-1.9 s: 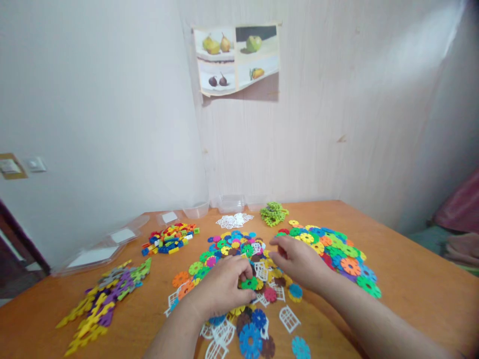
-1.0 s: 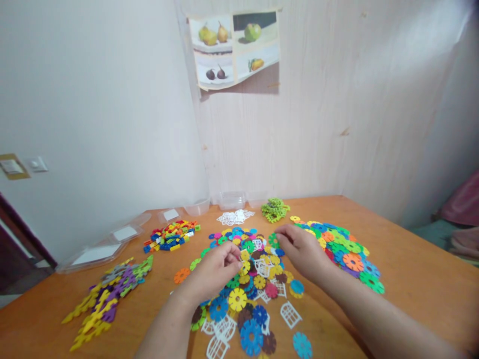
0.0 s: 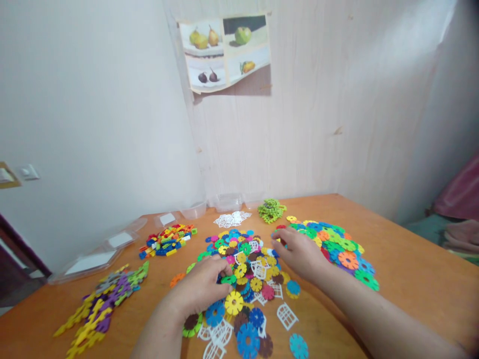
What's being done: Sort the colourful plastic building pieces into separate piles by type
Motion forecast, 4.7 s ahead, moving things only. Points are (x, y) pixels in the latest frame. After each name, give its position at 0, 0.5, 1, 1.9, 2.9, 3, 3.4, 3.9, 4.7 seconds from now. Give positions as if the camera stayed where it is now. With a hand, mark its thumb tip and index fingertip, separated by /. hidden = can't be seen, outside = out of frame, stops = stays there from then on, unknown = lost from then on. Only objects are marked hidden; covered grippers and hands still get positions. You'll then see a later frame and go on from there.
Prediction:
green flower disc: (228, 280) (235, 264) (264, 252) (252, 262) (254, 264) (258, 259) (300, 229) (302, 230) (307, 233)
yellow flower disc: hidden hidden hidden hidden hidden hidden (240, 259) (240, 261) (253, 264)
left hand: (227, 286)/(230, 281) (238, 264)/(236, 259) (243, 253)/(242, 252) (246, 264)/(253, 260) (247, 265)/(253, 260) (244, 262)/(250, 257) (235, 260)/(236, 259) (240, 275)/(240, 275) (246, 259)/(245, 254)
right hand: (277, 240)/(274, 240) (255, 276)/(249, 263) (263, 258)/(261, 245) (249, 276)/(246, 257) (251, 276)/(248, 260) (257, 266)/(254, 252) (298, 228)/(301, 223) (279, 237)/(278, 229) (255, 272)/(250, 255)

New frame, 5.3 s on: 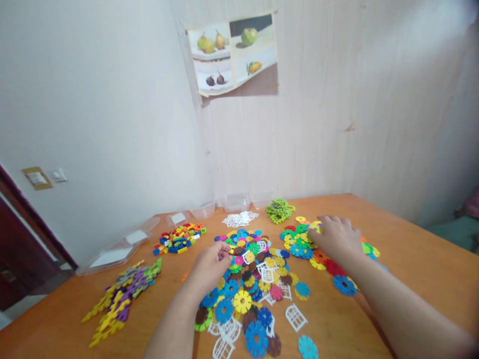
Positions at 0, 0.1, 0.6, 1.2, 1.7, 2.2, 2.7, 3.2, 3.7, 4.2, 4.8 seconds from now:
light green flower disc: hidden hidden (235, 263) (236, 264) (238, 269) (244, 265) (273, 254) (314, 229) hidden hidden hidden
yellow flower disc: hidden hidden hidden hidden hidden hidden hidden hidden (235, 258) (250, 260) (305, 232)
left hand: (233, 257)/(232, 254) (234, 265)/(235, 258) (230, 259)/(232, 260) (234, 255)/(234, 256) (238, 263)/(235, 258) (243, 258)/(241, 260) (247, 252)/(246, 250) (236, 268)/(237, 262) (234, 255)/(233, 262) (247, 252)/(245, 250) (229, 241)/(227, 243)
right hand: (312, 228)/(318, 220) (310, 228)/(315, 218) (291, 235)/(290, 227) (282, 243)/(279, 234) (279, 247)/(275, 238) (270, 259)/(264, 245) (274, 258)/(271, 248) (311, 226)/(315, 225) (294, 234)/(294, 231) (264, 273)/(257, 251) (302, 232)/(304, 226)

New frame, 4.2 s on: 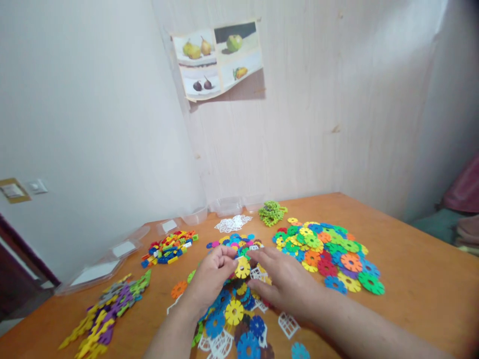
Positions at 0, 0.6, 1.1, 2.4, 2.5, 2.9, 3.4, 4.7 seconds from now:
yellow flower disc: (242, 267) (296, 235) hidden hidden hidden hidden hidden hidden
white plastic window piece: (260, 282) (260, 282) (260, 282) (256, 265) (253, 259) (240, 229) hidden hidden
left hand: (238, 260)/(237, 257) (220, 249)/(218, 250) (233, 276)/(233, 270) (176, 241)/(176, 256) (175, 244)/(174, 256) (179, 248)/(180, 257) (183, 248)/(185, 256) (205, 252)/(206, 261)
right hand: (255, 281)/(248, 257) (293, 235)/(295, 228) (285, 240)/(283, 232) (255, 261)/(259, 262) (251, 255)/(254, 256) (238, 226)/(240, 229) (234, 236)/(238, 238) unknown

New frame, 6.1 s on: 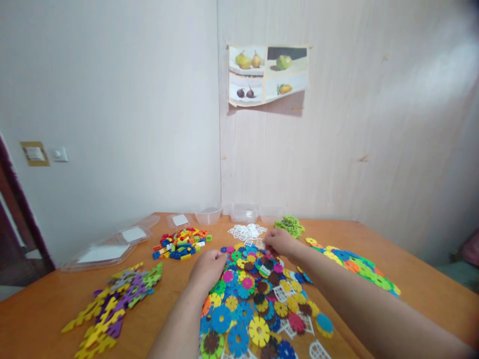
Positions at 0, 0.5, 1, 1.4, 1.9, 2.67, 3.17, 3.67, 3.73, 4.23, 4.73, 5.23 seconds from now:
white plastic window piece: hidden hidden (262, 262) (257, 243) (246, 237) (241, 232) (233, 230) hidden hidden hidden hidden hidden
left hand: (225, 257)/(224, 267) (225, 257)/(224, 268) (225, 258)/(224, 267) (226, 258)/(224, 269) (225, 258)/(225, 268) (225, 260)/(225, 269) (226, 259)/(224, 269) (225, 260)/(224, 269) (224, 258)/(224, 267) (217, 250)/(222, 256) (221, 250)/(224, 261) (221, 247)/(224, 256)
right hand: (265, 242)/(267, 243) (265, 262)/(268, 259) (271, 270)/(274, 274) (261, 246)/(266, 251) (245, 234)/(247, 234) (241, 232)/(243, 230) (233, 230)/(235, 228) (251, 228)/(253, 226) (250, 231)/(253, 232) (239, 256)/(245, 263) (238, 244)/(241, 250) (238, 257)/(242, 264)

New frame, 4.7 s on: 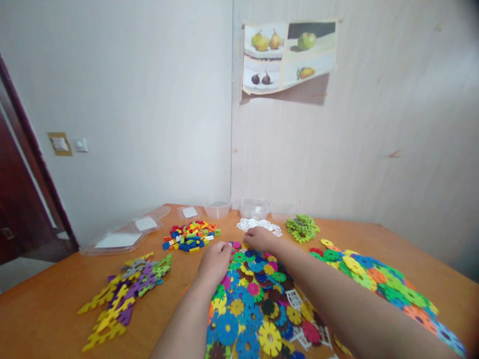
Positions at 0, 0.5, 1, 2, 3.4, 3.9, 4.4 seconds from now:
left hand: (230, 245)/(232, 256) (230, 242)/(232, 251) (240, 244)/(240, 256) (240, 241)/(240, 250) (245, 245)/(242, 252) (239, 242)/(237, 249) (233, 241)/(232, 247)
right hand: (247, 239)/(250, 246) (247, 254)/(251, 261) (284, 254)/(291, 261) (318, 264)/(316, 271) (318, 263)/(313, 258) (317, 263)/(312, 258) (319, 264)/(314, 262)

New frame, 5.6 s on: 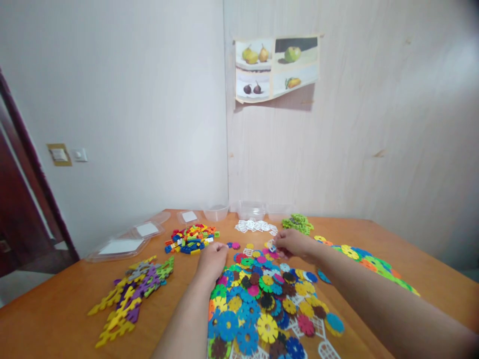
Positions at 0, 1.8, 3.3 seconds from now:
white plastic window piece: (248, 252) (255, 233) hidden
left hand: (228, 247)/(230, 253) (239, 255)/(240, 253) (218, 246)/(216, 242)
right hand: (273, 244)/(277, 245) (260, 232)/(259, 234) (243, 243)/(245, 241)

